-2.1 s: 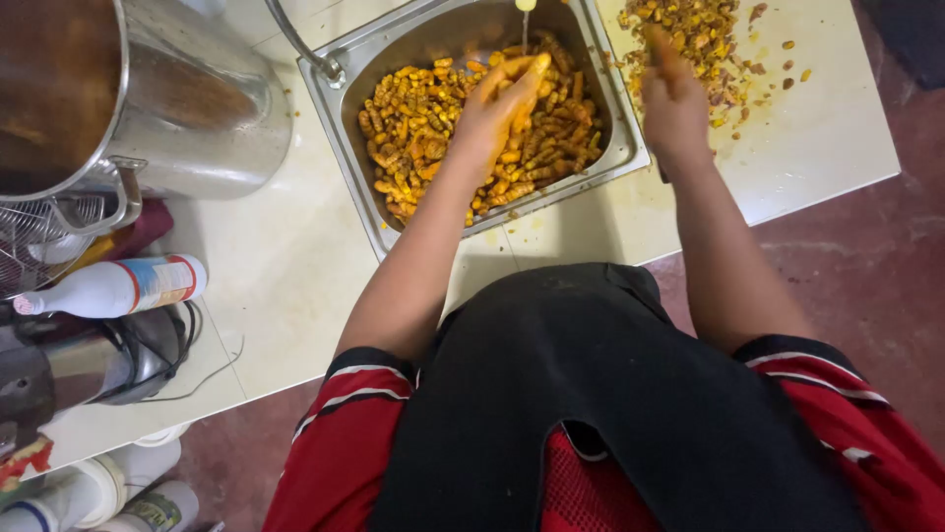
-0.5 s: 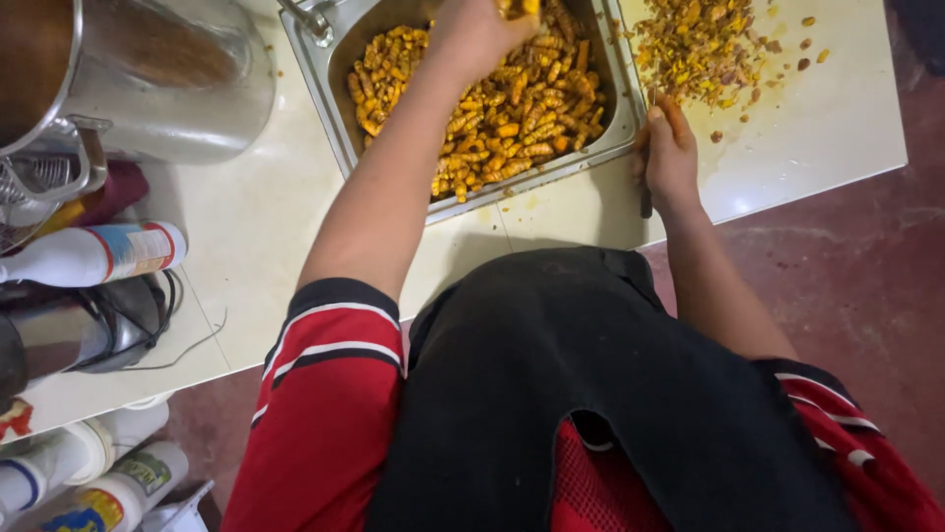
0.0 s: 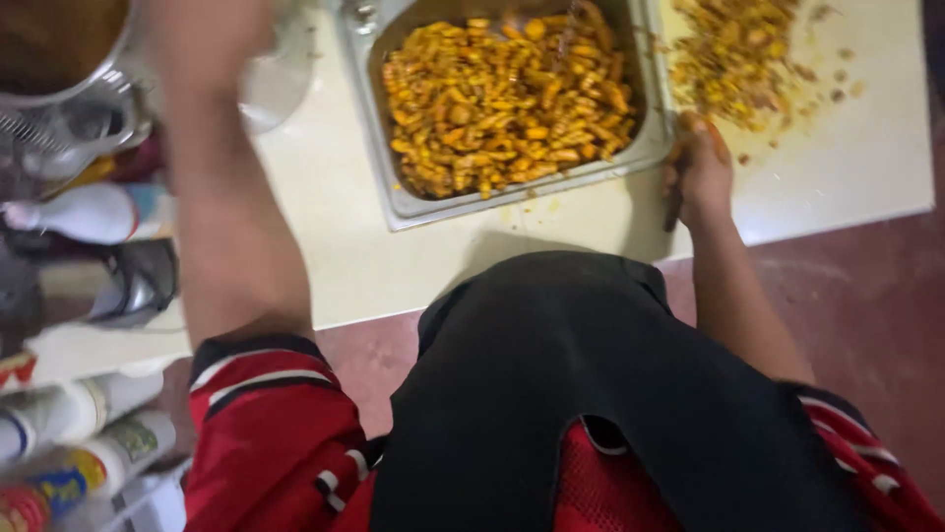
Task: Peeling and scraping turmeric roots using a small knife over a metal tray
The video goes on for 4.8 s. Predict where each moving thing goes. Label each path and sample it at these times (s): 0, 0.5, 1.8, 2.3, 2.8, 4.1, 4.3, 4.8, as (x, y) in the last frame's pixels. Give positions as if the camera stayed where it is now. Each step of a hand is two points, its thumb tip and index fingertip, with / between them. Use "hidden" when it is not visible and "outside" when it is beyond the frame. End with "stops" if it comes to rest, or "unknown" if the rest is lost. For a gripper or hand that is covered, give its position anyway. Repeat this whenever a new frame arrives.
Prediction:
small dark-handled knife: (675, 177) (671, 176) (598, 111) (618, 161) (612, 122) (582, 130) stops
branched turmeric root: hidden hidden (586, 55) (571, 83) (575, 87) (571, 63) stops
right hand: (697, 122)/(681, 129) (686, 128)/(706, 92) (595, 126)/(597, 75) (615, 118)/(607, 67) (618, 131)/(621, 71) (584, 144)/(580, 93) (581, 148)/(577, 97) (584, 144)/(578, 105)

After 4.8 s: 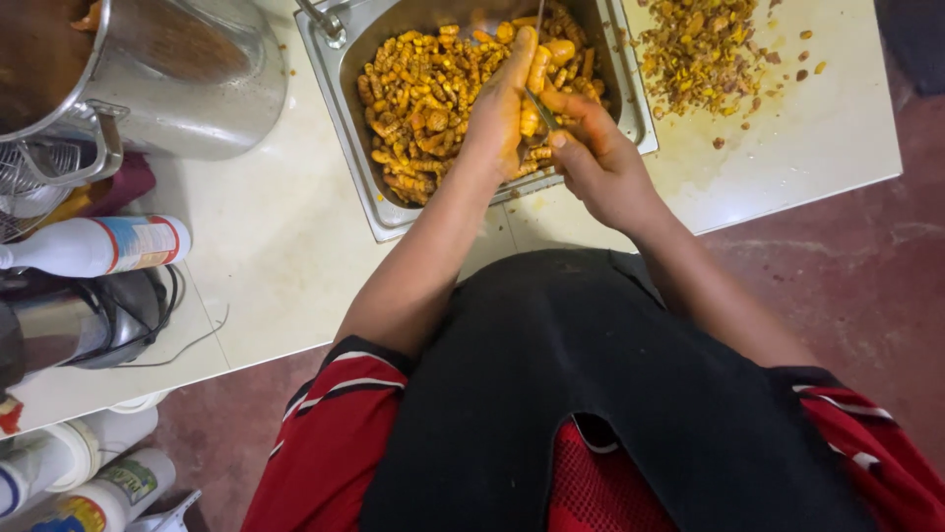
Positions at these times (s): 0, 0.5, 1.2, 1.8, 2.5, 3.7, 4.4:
small dark-handled knife: (554, 129) (570, 106) (700, 133) (699, 145) (647, 149) (580, 78) (588, 86)
branched turmeric root: (540, 68) (543, 90) (527, 22) (540, 22) (562, 1) (539, 60) (546, 60)
left hand: (526, 33)/(566, 49) (540, 48)/(564, 62) outside/(545, 12) (537, 12)/outside outside (545, 38)/(550, 42) (544, 50)/(553, 46)
right hand: (557, 138)/(548, 101) (570, 121)/(563, 85) (708, 75)/(728, 47) (702, 113)/(711, 75) (634, 127)/(645, 106) (576, 93)/(582, 37) (582, 99)/(583, 48)

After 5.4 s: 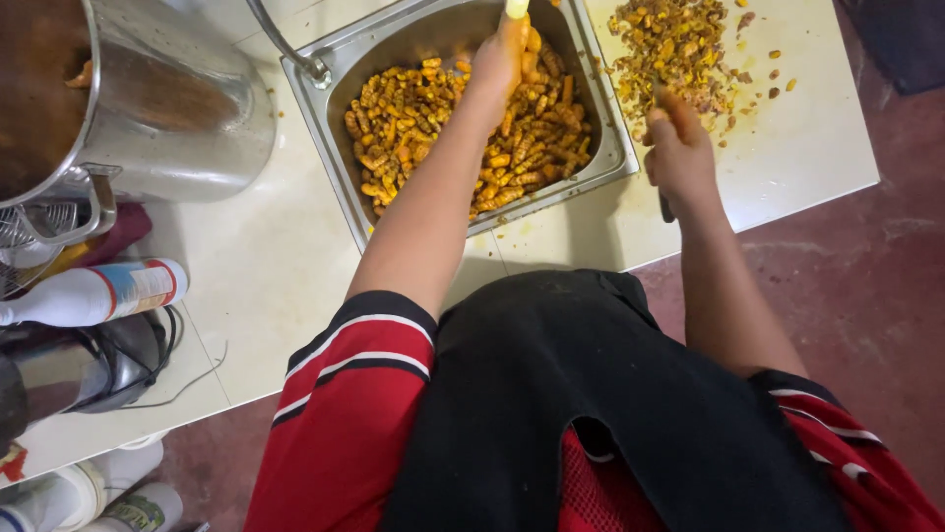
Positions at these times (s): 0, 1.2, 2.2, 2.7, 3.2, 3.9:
small dark-handled knife: (661, 151) (537, 129) (543, 138) (546, 140) (558, 124) (569, 137)
branched turmeric root: (521, 41) (508, 107) (512, 108) (516, 109) (522, 112) (528, 108)
left hand: (514, 7)/(538, 46) (508, 120)/(517, 87) (504, 110)/(531, 91) (510, 114)/(533, 88) (521, 124)/(527, 85) (529, 130)/(528, 81)
right hand: (657, 118)/(656, 90) (536, 143)/(534, 98) (544, 152)/(536, 109) (550, 151)/(537, 102) (560, 137)/(550, 93) (565, 140)/(557, 88)

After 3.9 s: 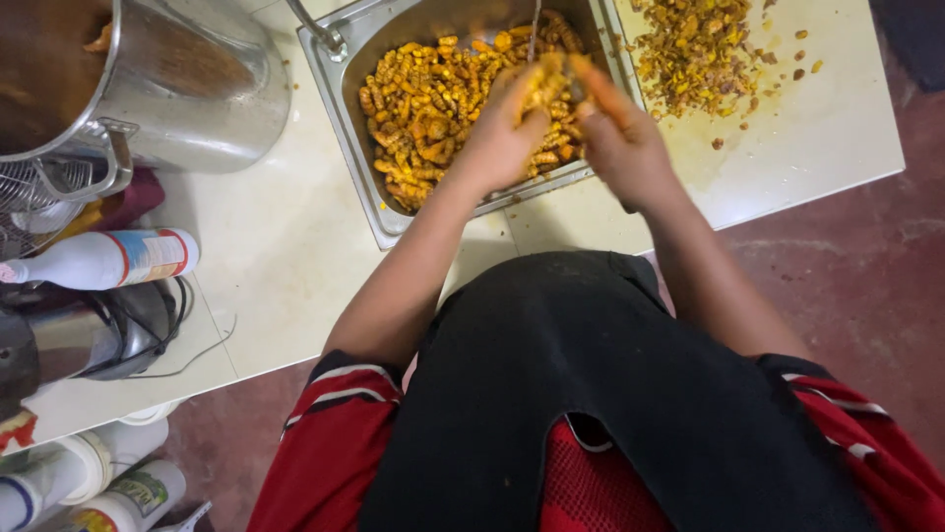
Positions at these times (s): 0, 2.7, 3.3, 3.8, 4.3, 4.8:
small dark-handled knife: (586, 112) (541, 66) (619, 152) (619, 161) (611, 151) (531, 106)
thick knobby turmeric root: hidden hidden (430, 132) (547, 26) (521, 58) (506, 77)
left hand: (545, 107)/(546, 57) (383, 87)/(371, 86) (437, 136)/(442, 114) (549, 11)/(556, 5) (531, 14)/(527, 11) (483, 37)/(512, 68)
right hand: (582, 115)/(576, 61) (530, 38)/(528, 46) (613, 130)/(624, 111) (613, 139)/(617, 122) (604, 129)/(611, 112) (539, 119)/(534, 70)

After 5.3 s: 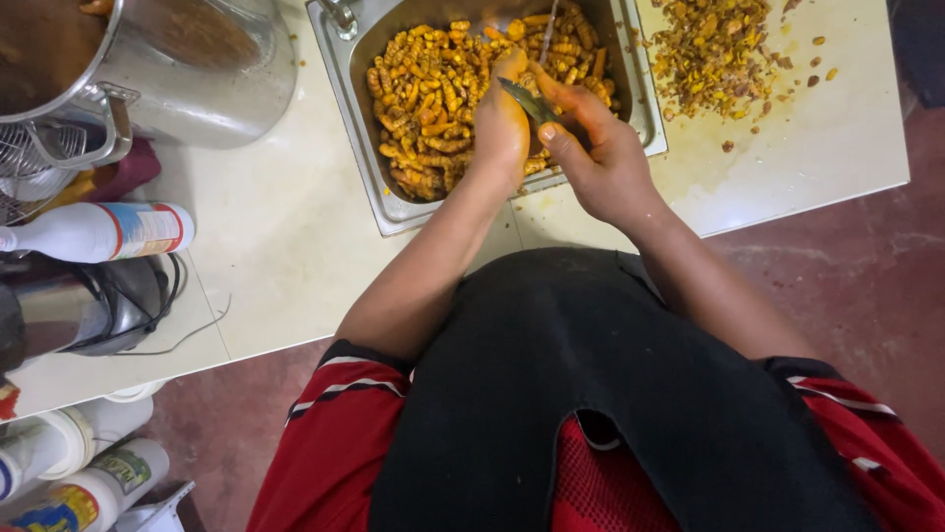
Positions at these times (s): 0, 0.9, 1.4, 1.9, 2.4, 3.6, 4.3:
small dark-handled knife: (546, 118) (617, 101) (546, 123) (551, 127) (595, 158) (548, 120) (652, 124)
left hand: (517, 58)/(528, 76) (508, 50)/(539, 85) (522, 59)/(528, 79) (527, 66)/(550, 101) (509, 47)/(561, 90) (515, 62)/(543, 89) (503, 50)/(553, 75)
right hand: (546, 130)/(545, 82) (610, 112)/(612, 61) (546, 138)/(551, 78) (549, 142)/(547, 96) (586, 122)/(569, 88) (548, 136)/(549, 78) (651, 95)/(660, 27)

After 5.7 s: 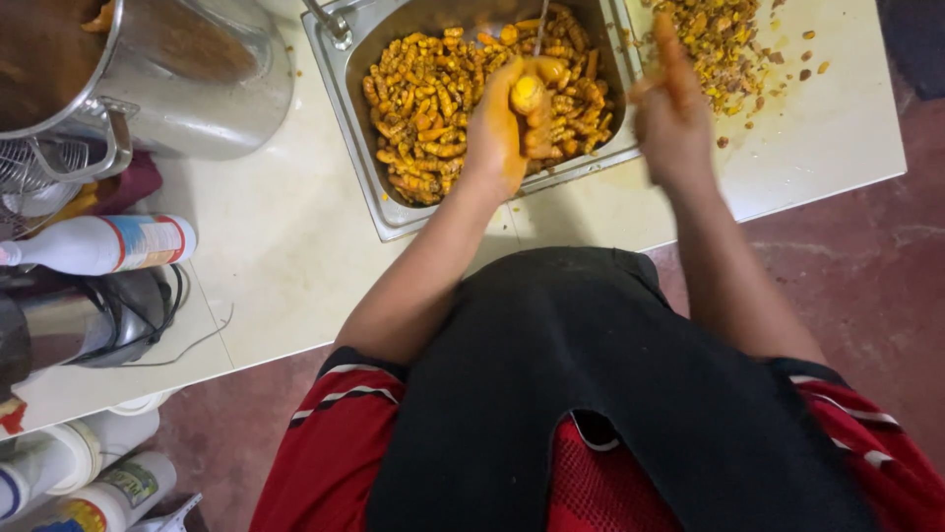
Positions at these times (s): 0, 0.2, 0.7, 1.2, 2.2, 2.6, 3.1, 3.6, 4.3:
small dark-handled knife: (647, 106) (657, 91) (544, 123) (547, 128) (555, 122) (549, 120) (601, 126) (602, 98) (598, 99)
left hand: (510, 59)/(552, 74) (507, 46)/(529, 102) (512, 65)/(526, 79) (524, 71)/(533, 99) (513, 50)/(539, 81) (519, 57)/(553, 99) (522, 57)/(548, 99) (519, 50)/(544, 85) (528, 56)/(553, 90)
right hand: (639, 94)/(651, 20) (651, 86)/(682, 21) (543, 141)/(548, 79) (550, 147)/(543, 98) (559, 132)/(565, 69) (551, 140)/(545, 84) (596, 112)/(593, 50) (598, 109)/(610, 42) (600, 109)/(589, 61)

